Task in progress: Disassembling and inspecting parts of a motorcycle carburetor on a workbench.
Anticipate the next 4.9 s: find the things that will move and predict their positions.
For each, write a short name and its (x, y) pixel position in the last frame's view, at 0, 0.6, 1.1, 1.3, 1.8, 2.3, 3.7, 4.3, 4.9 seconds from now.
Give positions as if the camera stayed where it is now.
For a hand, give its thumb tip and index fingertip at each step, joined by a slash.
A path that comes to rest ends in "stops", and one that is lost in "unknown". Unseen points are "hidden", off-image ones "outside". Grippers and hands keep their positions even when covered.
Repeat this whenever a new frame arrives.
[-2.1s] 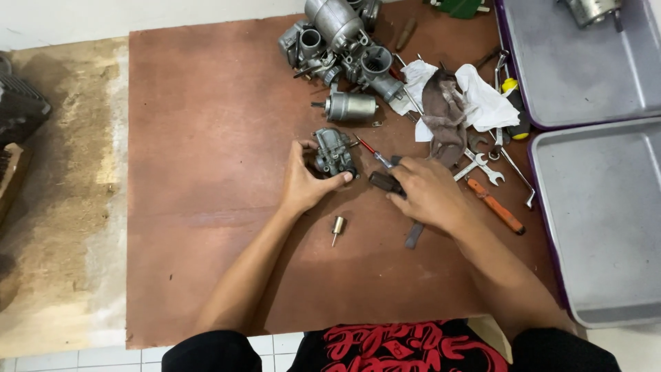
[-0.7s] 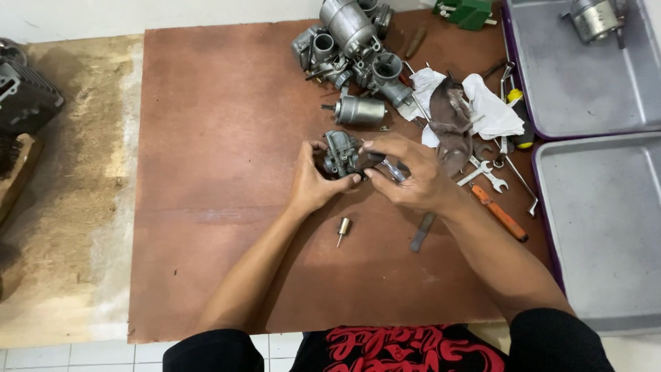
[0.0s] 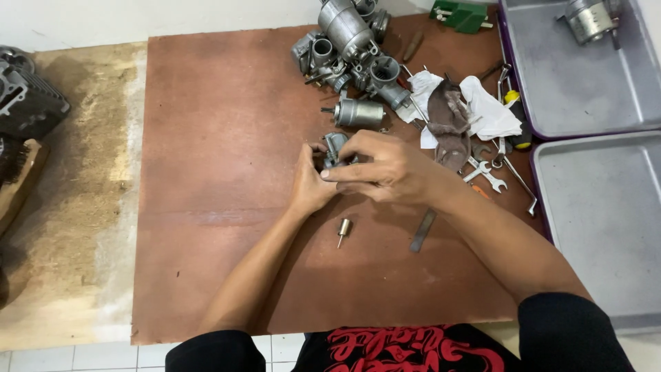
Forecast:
right hand: (343, 187)/(327, 176) (341, 188)/(326, 171) (342, 195)/(328, 182) (342, 196)/(326, 182) (343, 191)/(327, 178) (345, 195)/(325, 185) (348, 197)/(332, 186) stops

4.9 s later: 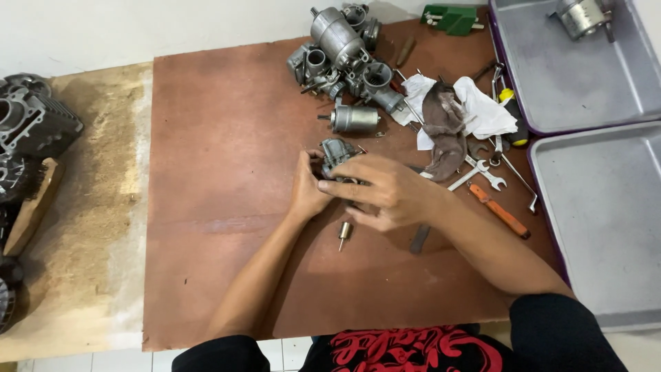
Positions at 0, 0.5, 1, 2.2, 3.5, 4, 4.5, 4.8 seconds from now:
screwdriver with dark brown handle: hidden hidden hidden hidden (356, 205) (357, 205) (357, 211) (393, 182)
right hand: (343, 206)/(322, 187) (342, 207)/(325, 192) (343, 200)/(323, 194) (369, 193)/(351, 184) (366, 218)/(339, 215) (363, 213)/(342, 212) (364, 211)/(347, 204) (384, 187)/(380, 170)

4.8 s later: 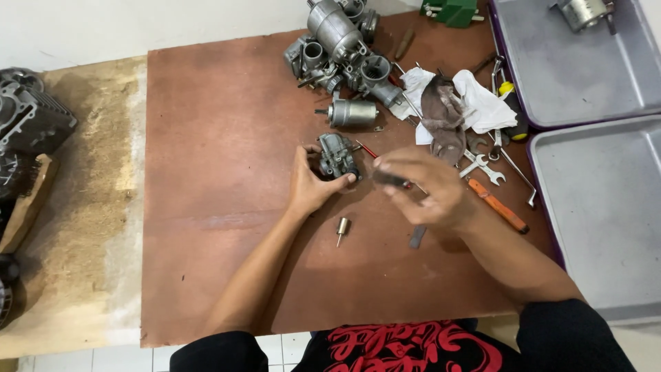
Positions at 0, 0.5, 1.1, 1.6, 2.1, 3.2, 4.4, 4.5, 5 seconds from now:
small grey metal carburetor: (337, 156) (338, 158) (322, 154) (319, 154) (324, 165) (333, 161) (316, 154) stops
screwdriver with dark brown handle: (393, 180) hidden hidden hidden hidden (407, 160) (378, 159) (376, 159) (362, 144)
left hand: (351, 175)/(317, 149) (294, 149)/(308, 140) (291, 149)/(303, 134) (322, 156)/(306, 131) (305, 150)/(311, 146) (348, 177)/(329, 139) (336, 160)/(304, 150) stops
right hand: (383, 185)/(379, 167) (351, 179)/(355, 158) (343, 162)/(338, 151) (337, 162)/(332, 150) (350, 169)/(337, 161) (394, 159)/(389, 150) (381, 169)/(380, 154) (378, 167)/(377, 153) (362, 150)/(358, 143)

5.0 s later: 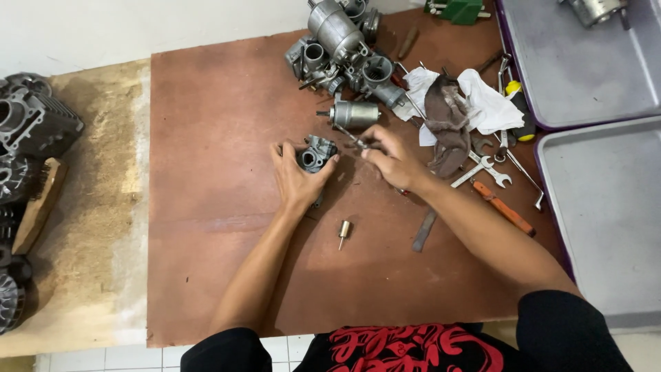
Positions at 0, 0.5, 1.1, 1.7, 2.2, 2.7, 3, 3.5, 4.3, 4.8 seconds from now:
screwdriver with dark brown handle: (364, 144) (349, 152) (361, 146) (366, 157) (364, 157) (366, 158) (366, 158) (367, 157) (358, 156) (363, 160)
left hand: (337, 161)/(305, 150) (334, 163)/(307, 151) (331, 158)/(301, 146) (335, 156)/(302, 146) (335, 158)/(305, 145) (331, 160)/(323, 133) (332, 164)/(314, 121) (331, 171)/(305, 114) (331, 166)/(326, 140) (329, 162)/(325, 140)
right hand: (363, 150)/(359, 142) (353, 159)/(349, 152) (363, 154)/(360, 143) (368, 164)/(369, 153) (368, 160)/(368, 152) (369, 162)/(369, 153) (369, 161)/(369, 153) (370, 161)/(369, 153) (369, 161)/(360, 150) (364, 168)/(359, 156)

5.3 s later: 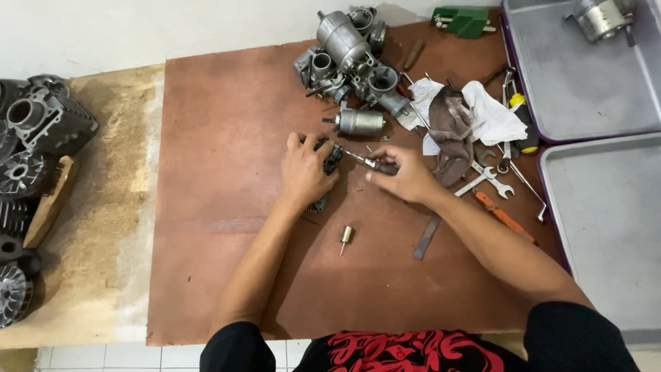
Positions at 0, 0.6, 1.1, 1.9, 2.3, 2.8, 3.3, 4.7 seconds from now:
screwdriver with dark brown handle: (372, 163) (366, 165) (368, 166) (365, 177) (365, 177) (324, 194) (320, 193) (365, 176)
right hand: (371, 179)/(372, 158) (371, 171)/(367, 157) (370, 174)/(362, 162) (368, 181)/(364, 170) (369, 182)/(367, 171) (329, 197)/(327, 187) (329, 199)/(326, 186) (371, 181)/(370, 172)

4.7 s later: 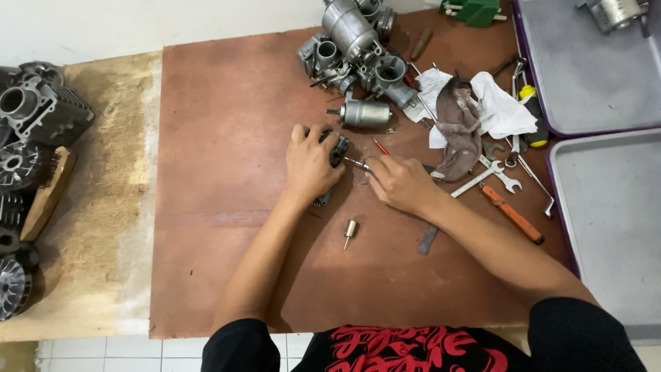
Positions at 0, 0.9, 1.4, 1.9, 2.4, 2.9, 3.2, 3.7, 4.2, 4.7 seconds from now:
screwdriver with dark brown handle: (366, 167) (366, 170) (359, 165) (365, 169) (354, 162) (363, 172) (361, 169) (353, 162) (359, 164) (358, 165)
right hand: (371, 173)/(370, 164) (366, 185)/(362, 165) (369, 173)/(365, 162) (362, 182)/(362, 162) (371, 175)/(359, 160) (362, 176)/(350, 167) (362, 176)/(353, 165) (365, 169)/(356, 160) (366, 171)/(352, 159) (364, 173)/(349, 157)

